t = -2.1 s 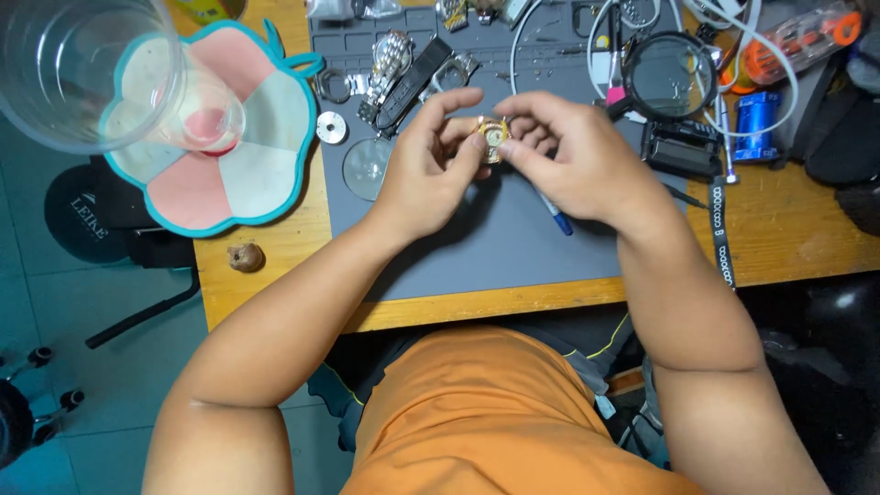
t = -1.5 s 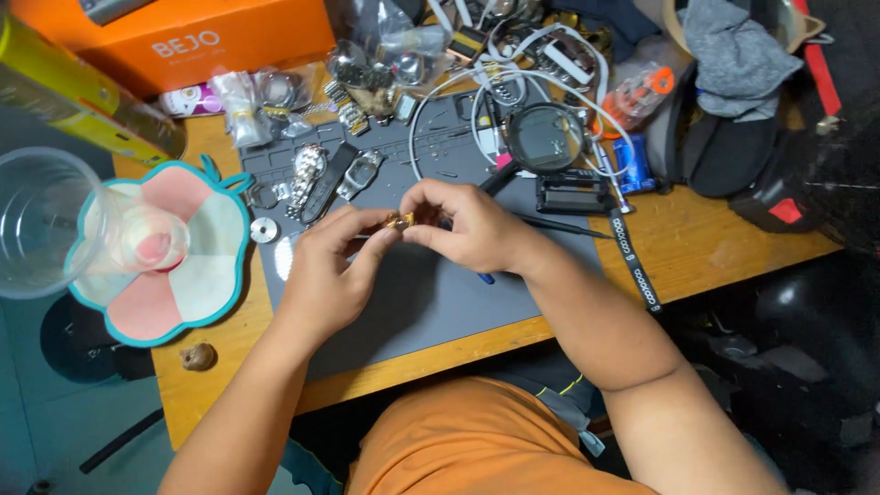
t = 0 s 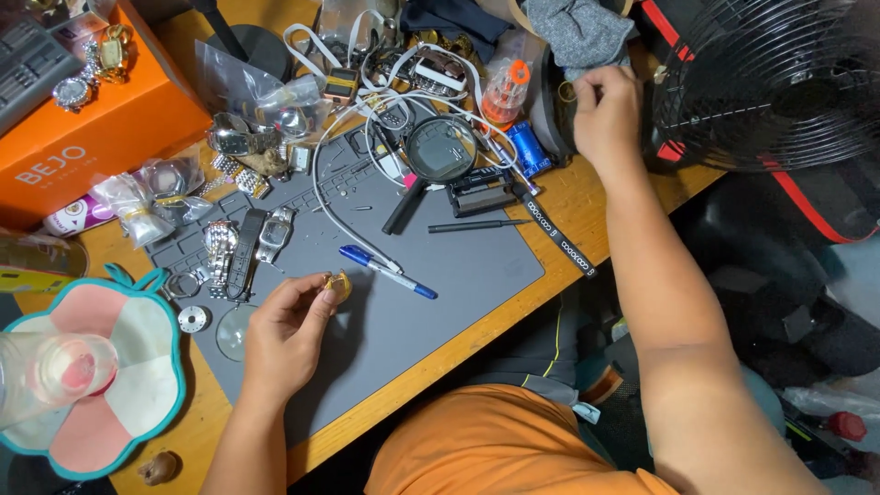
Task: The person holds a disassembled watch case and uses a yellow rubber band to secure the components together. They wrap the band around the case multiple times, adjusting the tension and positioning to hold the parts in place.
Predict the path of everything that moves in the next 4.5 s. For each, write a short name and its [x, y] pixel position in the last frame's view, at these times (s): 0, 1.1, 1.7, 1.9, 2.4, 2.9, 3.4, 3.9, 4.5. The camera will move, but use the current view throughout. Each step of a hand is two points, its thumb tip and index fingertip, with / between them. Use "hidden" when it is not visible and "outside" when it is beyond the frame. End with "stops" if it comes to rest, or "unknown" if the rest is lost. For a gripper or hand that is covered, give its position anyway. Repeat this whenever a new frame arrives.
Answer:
gold watch case: [337, 287] [287, 288] [312, 298] [306, 297] [258, 281] [230, 274] [281, 279] [282, 290] [292, 308]
yellow rubber band: [568, 92] [295, 238] [294, 290] [293, 290] [277, 268] [263, 323] [270, 294] [287, 284] [297, 295]
left hand: [331, 295]/[333, 282] [298, 295]/[286, 263] [312, 301]/[307, 273] [307, 299]/[303, 275] [249, 285]/[242, 260] [215, 283]/[217, 258] [272, 287]/[265, 264] [289, 300]/[276, 279] [312, 326]/[284, 290]
right hand: [582, 86]/[577, 86] [300, 238]/[289, 226] [298, 279]/[287, 273] [301, 275]/[291, 272] [301, 262]/[297, 259] [298, 390]/[327, 361] [281, 317]/[287, 324] [293, 297]/[303, 300] [302, 313]/[321, 308]

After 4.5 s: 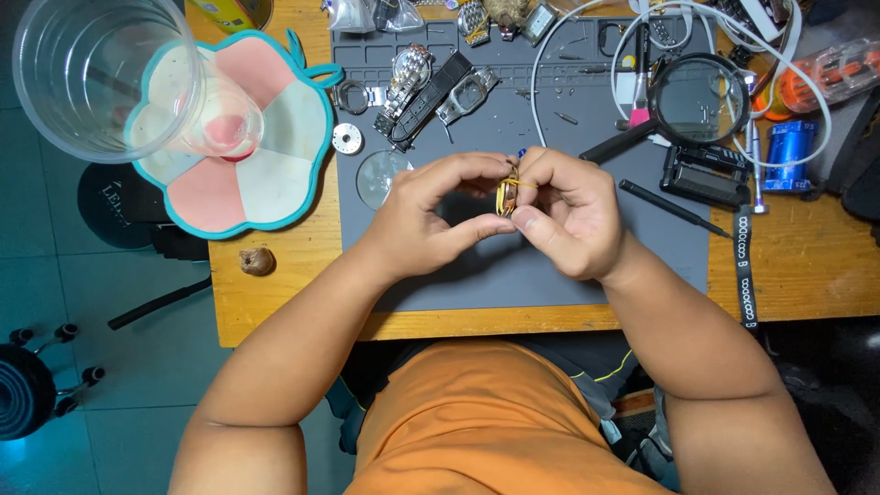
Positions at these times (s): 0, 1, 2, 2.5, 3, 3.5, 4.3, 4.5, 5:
gold watch case: [507, 193] [491, 179] [479, 166] [451, 133] [434, 114] [431, 116] [446, 145] [450, 146] [469, 162]
yellow rubber band: [513, 182] [512, 163] [492, 174] [476, 193] [505, 159] [487, 158] [497, 171] [504, 177] [512, 209]
left hand: [517, 224]/[510, 169] [497, 206]/[492, 140] [485, 171]/[493, 148] [450, 139]/[454, 125] [425, 122]/[433, 113] [419, 117]/[430, 106] [429, 139]/[451, 134] [431, 142]/[454, 135] [462, 156]/[470, 159]
right hand: [511, 204]/[526, 210] [543, 179]/[531, 197] [500, 209]/[488, 220] [499, 288]/[502, 279] [594, 172]/[580, 201] [551, 172]/[568, 222] [561, 179]/[595, 221] [563, 200]/[597, 233] [531, 276]/[590, 280]

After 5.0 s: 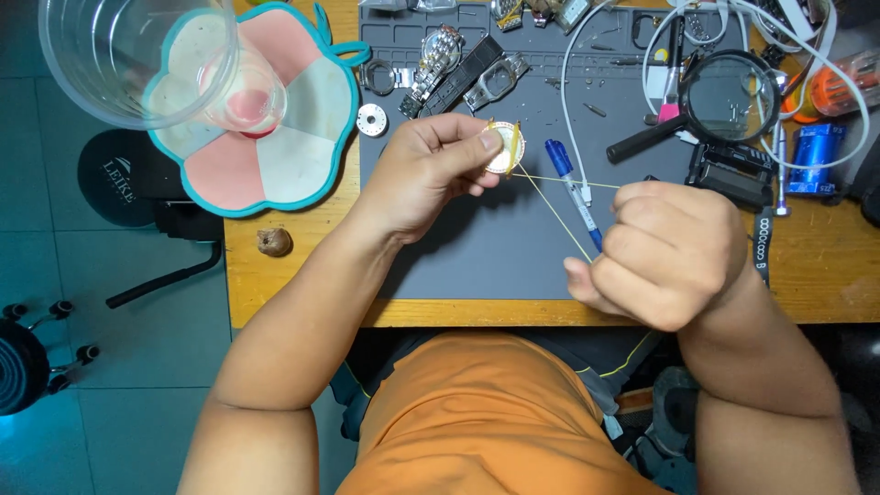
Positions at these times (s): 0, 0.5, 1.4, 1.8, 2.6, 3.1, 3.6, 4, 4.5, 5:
gold watch case: [502, 147] [505, 168] [511, 200] [524, 211] [519, 237] [512, 264] [513, 269] [523, 196] [492, 145] [481, 130]
yellow rubber band: [553, 195] [547, 218] [534, 206] [540, 217] [529, 233] [539, 277] [547, 255] [513, 222] [482, 216] [514, 196]
left hand: [496, 140]/[502, 144] [505, 158]/[498, 171] [519, 197]/[509, 201] [524, 216]/[530, 206] [520, 239]/[527, 234] [509, 268]/[534, 257] [511, 271]/[535, 263] [518, 195]/[526, 190] [485, 133]/[487, 142] [467, 114]/[473, 124]
right hand: [571, 264]/[628, 271] [593, 285]/[633, 298] [585, 315]/[530, 244] [578, 325]/[529, 252] [573, 347]/[530, 270] [565, 396]/[568, 303] [590, 276]/[602, 274] [497, 254]/[533, 256] [465, 307]/[483, 298] [579, 241]/[571, 275]

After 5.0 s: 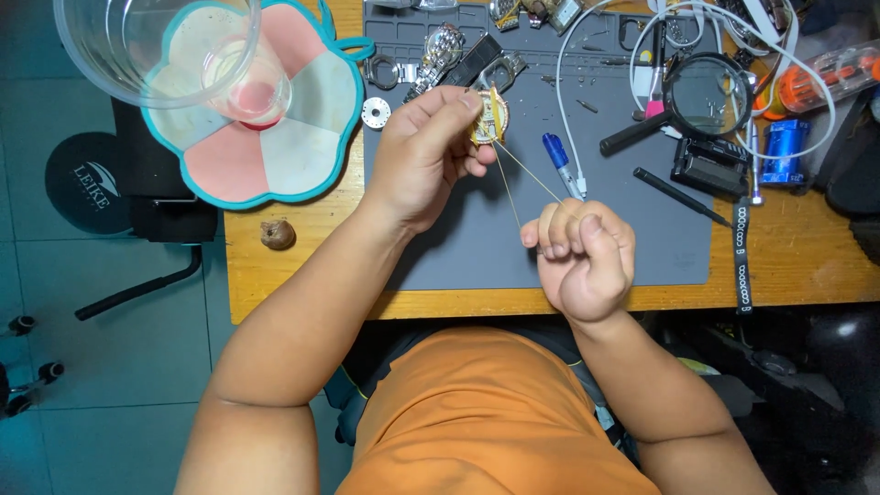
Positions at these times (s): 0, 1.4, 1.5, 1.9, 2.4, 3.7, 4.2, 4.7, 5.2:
gold watch case: [488, 117] [520, 180] [524, 182] [527, 176] [533, 184] [515, 135] [537, 172] [518, 143] [501, 118]
yellow rubber band: [520, 180] [560, 198] [566, 197] [569, 213] [540, 189] [536, 168] [551, 176] [559, 189] [562, 181]
left hand: [476, 100]/[480, 112] [520, 157]/[527, 164] [526, 166]/[524, 174] [529, 162]/[523, 170] [533, 176]/[533, 179] [514, 145]/[525, 94] [528, 182]/[553, 132] [513, 148]/[518, 126] [495, 121]/[495, 94]
right hand: [583, 220]/[575, 255] [647, 166]/[660, 206] [652, 162]/[665, 208] [589, 250]/[629, 269] [523, 206]/[578, 216] [531, 200]/[555, 215] [568, 188]/[571, 222] [609, 262]/[601, 278] [678, 206]/[659, 258]

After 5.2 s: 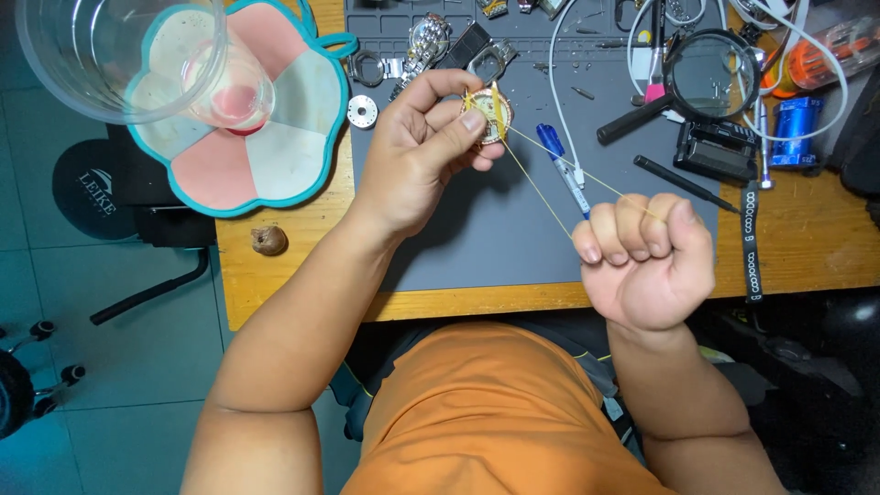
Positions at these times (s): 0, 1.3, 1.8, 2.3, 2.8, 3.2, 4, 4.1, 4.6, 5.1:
gold watch case: [487, 115] [490, 140] [492, 139] [501, 162] [530, 171] [521, 170] [485, 132] stops
yellow rubber band: [553, 179] [542, 209] [537, 181] [512, 176] [534, 167] [524, 163] [506, 174] stops
left hand: [480, 119]/[480, 89] [475, 124]/[494, 114] [476, 124]/[496, 116] [491, 148]/[523, 130] [517, 180]/[548, 153] [512, 156]/[535, 150] [464, 112]/[492, 104] [463, 111]/[491, 103] [463, 112]/[493, 101] [459, 109]/[492, 95]
right hand: [675, 202]/[657, 257] [576, 285]/[613, 305] [555, 229]/[597, 249] [503, 215]/[516, 217] [521, 201]/[535, 208] [506, 208]/[527, 216] [498, 242]/[511, 230] [499, 239]/[511, 231] [495, 257]/[511, 242] [566, 240]/[551, 255]

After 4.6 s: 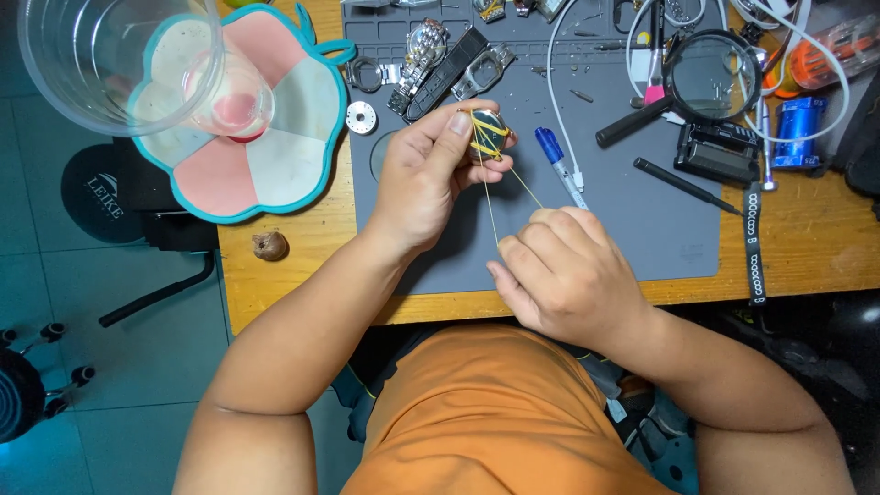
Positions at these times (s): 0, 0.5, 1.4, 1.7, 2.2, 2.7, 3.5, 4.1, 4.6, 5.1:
gold watch case: [487, 133] [485, 131] [479, 139] [482, 143] [491, 154] [507, 175] [538, 170] [540, 177] [526, 157] [523, 161]
yellow rubber band: [505, 186] [508, 180] [495, 184] [499, 182] [507, 192] [525, 196] [540, 179] [549, 175] [543, 184] [537, 178]
left hand: [461, 117]/[491, 105] [457, 114]/[489, 99] [459, 116]/[486, 110] [466, 124]/[498, 120] [474, 131]/[513, 128] [494, 147]/[531, 137] [530, 185]/[554, 138] [534, 193]/[558, 143] [522, 177]/[541, 134] [521, 183]/[537, 135]
right hand: [494, 262]/[509, 246] [565, 244]/[550, 259] [486, 249]/[502, 241] [496, 243]/[508, 237] [551, 234]/[536, 254] [648, 220]/[559, 191] [624, 194]/[545, 183] [660, 161]/[567, 182] [647, 168]/[562, 184] [580, 216]/[541, 212]

